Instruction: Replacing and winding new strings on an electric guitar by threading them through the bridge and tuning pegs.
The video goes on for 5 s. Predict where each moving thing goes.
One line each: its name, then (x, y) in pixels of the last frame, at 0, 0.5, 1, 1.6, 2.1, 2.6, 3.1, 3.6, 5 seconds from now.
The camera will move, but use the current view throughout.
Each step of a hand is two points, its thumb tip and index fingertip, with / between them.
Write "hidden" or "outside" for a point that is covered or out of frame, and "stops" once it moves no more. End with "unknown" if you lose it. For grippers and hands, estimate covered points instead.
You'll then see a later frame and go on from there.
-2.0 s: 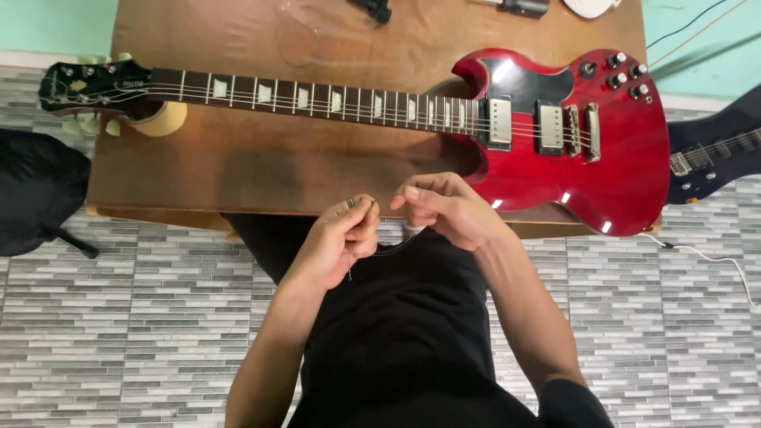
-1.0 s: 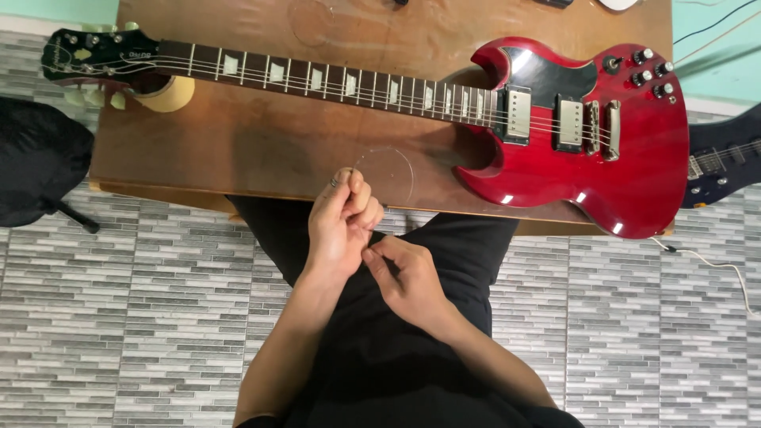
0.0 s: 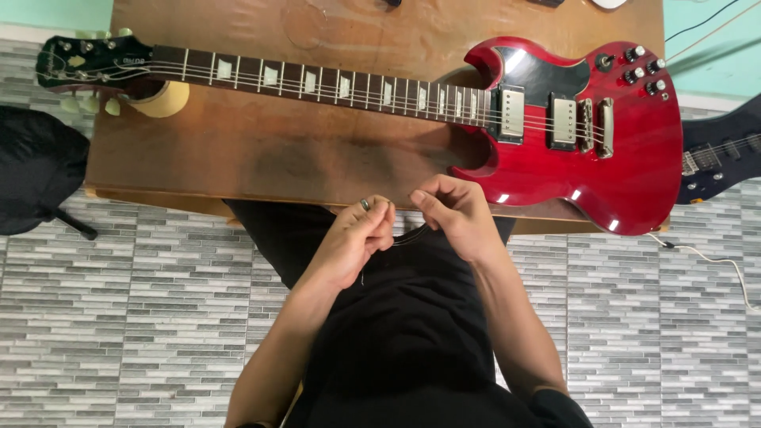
coiled guitar string: (400, 222) (408, 220) (421, 235) (422, 225) (425, 236) (416, 221) (415, 226) (421, 218) (417, 231)
left hand: (383, 202)/(389, 220) (397, 211)/(409, 228) (402, 196)/(411, 212) (404, 206)/(413, 197) (416, 242)/(420, 220) (413, 216)/(409, 195) (428, 232)/(420, 210) (396, 232)/(371, 224) (410, 208)/(397, 174)
right hand: (413, 196)/(413, 205) (424, 201)/(416, 189) (426, 207)/(426, 211) (436, 207)/(434, 218) (444, 207)/(440, 216) (440, 208)/(436, 216) (424, 215)/(419, 225) (461, 206)/(456, 209) (432, 208)/(425, 208)

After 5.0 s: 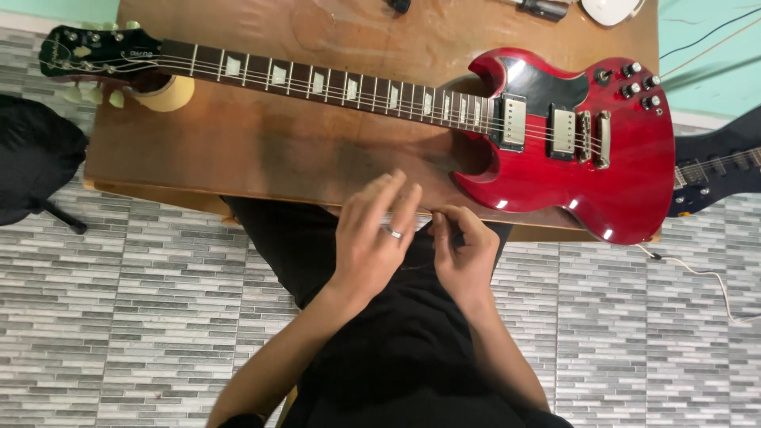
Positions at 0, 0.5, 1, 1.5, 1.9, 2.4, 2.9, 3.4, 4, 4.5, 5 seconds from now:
coiled guitar string: (421, 235) (402, 248) (389, 249) (419, 73) (376, 38) (337, 10) stops
long metal guitar string: hidden hidden hidden hidden hidden (328, 93) (342, 96) (344, 92) (348, 94) stops
left hand: (416, 212)/(405, 179) (394, 232)/(408, 228) (393, 216)/(397, 209) (337, 217)/(342, 206) (368, 243)/(376, 233) (186, 179)/(195, 178) (55, 74)/(58, 55) (71, 97)/(52, 103) (75, 105)/(73, 102) (62, 96)/(87, 122) (51, 95)/(56, 113)
right hand: (437, 213)/(430, 213) (422, 230)/(418, 227) (405, 229)/(403, 226) (418, 50)/(414, 65) (366, 18)/(379, 23) (423, 115)/(422, 105) (523, 133)/(522, 131) (511, 126)/(514, 122) stops

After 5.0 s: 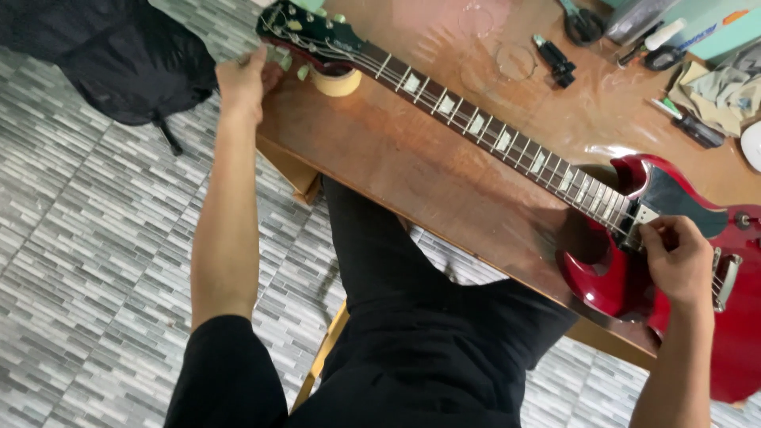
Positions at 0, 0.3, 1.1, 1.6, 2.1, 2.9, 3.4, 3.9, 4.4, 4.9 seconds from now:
left hand: (261, 42)/(252, 56) (266, 45)/(263, 66) (268, 36)/(260, 69) (265, 50)/(265, 48) (268, 57)/(266, 55) (267, 51)/(259, 67) (261, 41)/(269, 57) (269, 44)/(268, 59) (272, 49)/(277, 56) (274, 50)/(271, 47)

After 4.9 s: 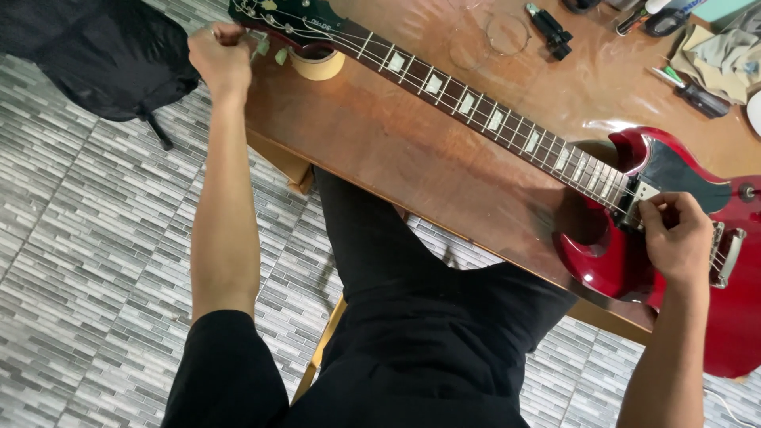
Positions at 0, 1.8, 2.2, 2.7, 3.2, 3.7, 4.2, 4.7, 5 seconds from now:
long metal guitar string: (482, 114) (477, 101) (556, 217) (527, 258) (545, 251) (524, 265) (524, 249) (531, 246) (526, 222)
left hand: (251, 38)/(248, 35) outside (472, 279)/(467, 288) (514, 372)/(495, 362) (549, 346)/(534, 348) (524, 332)/(519, 338) (527, 337)/(518, 345) (506, 331)/(506, 333) (525, 345)/(532, 313)
right hand: (647, 206)/(652, 207) (651, 203)/(654, 206) (641, 281)/(660, 263) (518, 372)/(511, 356) (557, 360)/(553, 350) (542, 337)/(536, 328) (539, 346)/(535, 337) (539, 341)/(531, 335) (559, 337)/(554, 329)

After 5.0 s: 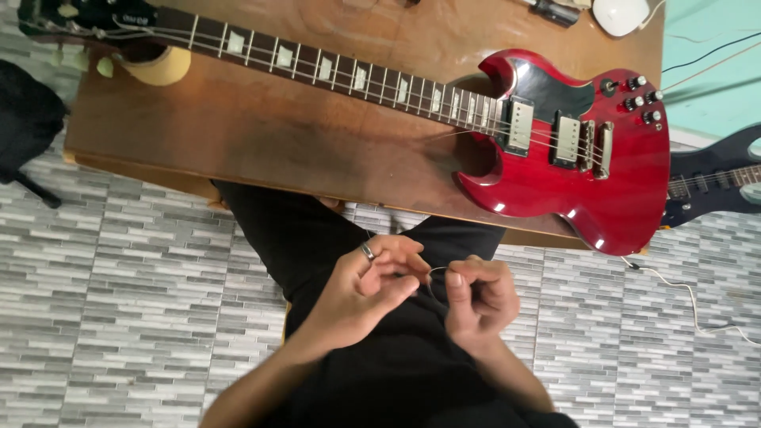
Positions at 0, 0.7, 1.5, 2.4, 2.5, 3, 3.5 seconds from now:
long metal guitar string: (395, 172) (393, 190) (380, 196) (382, 196) (380, 198) (385, 207) (377, 199)
left hand: (421, 289)/(424, 257) (423, 269)/(416, 285) (429, 288)/(418, 294) (426, 300)/(415, 304) (427, 304)/(413, 309) (432, 319)/(416, 324) (432, 312)/(417, 321)
right hand: (452, 271)/(448, 265) (442, 284)/(440, 275) (436, 282)/(445, 285) (433, 303)/(437, 289) (434, 308)/(435, 296) (452, 323)/(443, 314) (448, 313)/(439, 306)

